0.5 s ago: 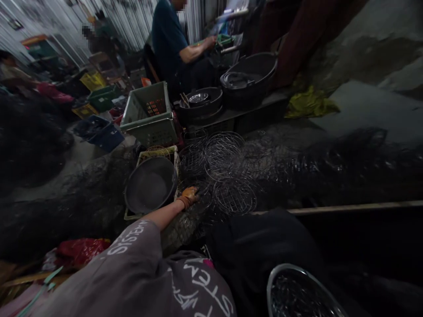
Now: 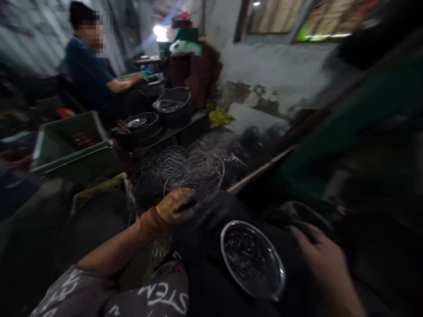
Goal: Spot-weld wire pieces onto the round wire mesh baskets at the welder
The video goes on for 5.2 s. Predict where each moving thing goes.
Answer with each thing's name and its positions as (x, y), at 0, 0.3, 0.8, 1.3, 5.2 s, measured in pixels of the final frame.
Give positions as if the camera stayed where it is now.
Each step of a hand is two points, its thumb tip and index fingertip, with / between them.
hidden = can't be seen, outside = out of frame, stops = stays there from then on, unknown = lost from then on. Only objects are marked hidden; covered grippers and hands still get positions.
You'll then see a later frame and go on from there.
round wire mesh basket: (195, 179) (257, 229) (261, 236) (264, 248) (319, 219)
left hand: (196, 210)/(194, 207) (248, 255)/(249, 248) (231, 210)/(226, 202) unknown
right hand: (291, 224)/(290, 227) (293, 260)/(282, 251) (300, 269)/(287, 261) (336, 266)/(322, 259) (363, 217)/(352, 225)

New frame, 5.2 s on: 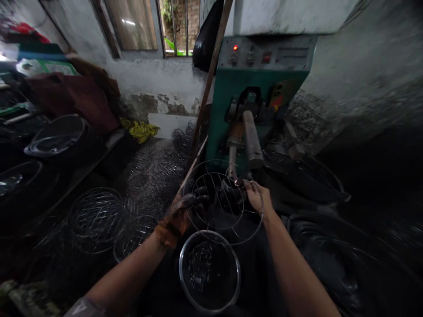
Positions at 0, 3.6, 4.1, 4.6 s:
round wire mesh basket: (223, 201) (218, 190) (221, 196) (218, 176)
right hand: (244, 181)/(244, 188) (246, 203)/(243, 209) (243, 220)/(238, 226) (245, 189)/(245, 191)

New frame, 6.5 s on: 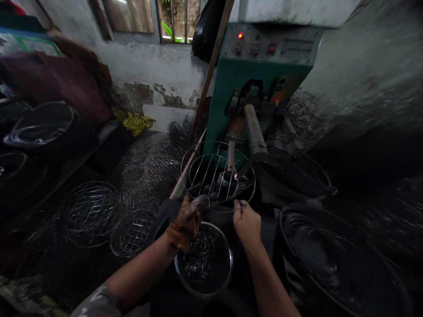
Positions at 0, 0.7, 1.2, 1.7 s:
round wire mesh basket: (218, 177) (221, 164) (221, 166) (218, 172)
left hand: (197, 200)/(197, 192) (212, 182)/(205, 172) (202, 175)/(199, 166) (196, 193)/(200, 181)
right hand: (236, 202)/(233, 205) (243, 183)/(244, 183) (239, 189)/(239, 190) (232, 196)/(229, 202)

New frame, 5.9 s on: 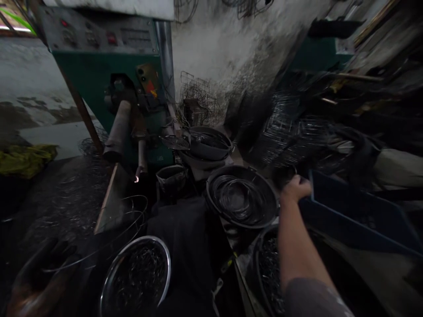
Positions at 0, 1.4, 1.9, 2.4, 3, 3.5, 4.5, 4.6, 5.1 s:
round wire mesh basket: hidden (117, 225) (100, 231) (96, 237) (114, 243) (104, 230) (103, 216) (106, 212) (122, 198)
short wire piece: hidden hidden hidden hidden hidden (102, 251) (103, 218) (106, 213) (118, 193)
right hand: (296, 177)/(293, 177) (216, 190)/(215, 183) unknown

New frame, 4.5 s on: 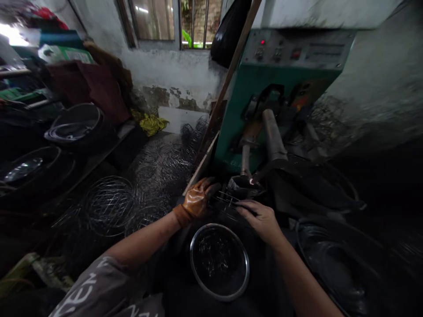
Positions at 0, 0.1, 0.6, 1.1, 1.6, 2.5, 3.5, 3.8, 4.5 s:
round wire mesh basket: (228, 199) (231, 198) (242, 192) (247, 192) (249, 190) (250, 186) (249, 189) (249, 187) (253, 190)
short wire piece: (231, 202) (236, 199) (246, 188) (251, 191) (253, 190) (256, 185) (256, 186) (256, 185) hidden
left hand: (218, 209)/(219, 186) (220, 207)/(222, 185) (236, 200)/(233, 181) (240, 198)/(238, 183) (239, 199)/(238, 187) (241, 191)/(239, 182) stops
right hand: (239, 207)/(234, 206) (242, 204)/(237, 205) (250, 190)/(247, 194) (256, 193)/(254, 197) (257, 192)/(258, 199) (259, 186)/(258, 189) (260, 186)/(261, 190) (262, 188)/(261, 189) (274, 200)/(271, 195)

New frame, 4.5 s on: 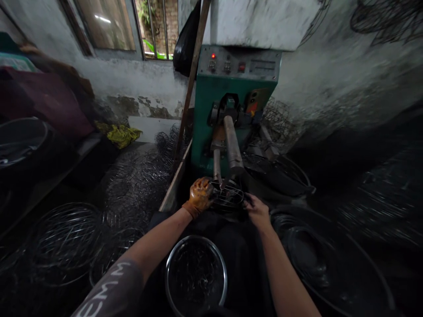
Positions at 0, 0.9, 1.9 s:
round wire mesh basket: (226, 194) (211, 193) (211, 193)
left hand: (216, 198)/(213, 188) (199, 196)/(197, 184) (201, 194)/(200, 182)
right hand: (246, 201)/(243, 196) (230, 192)/(227, 189) (231, 192)/(229, 191)

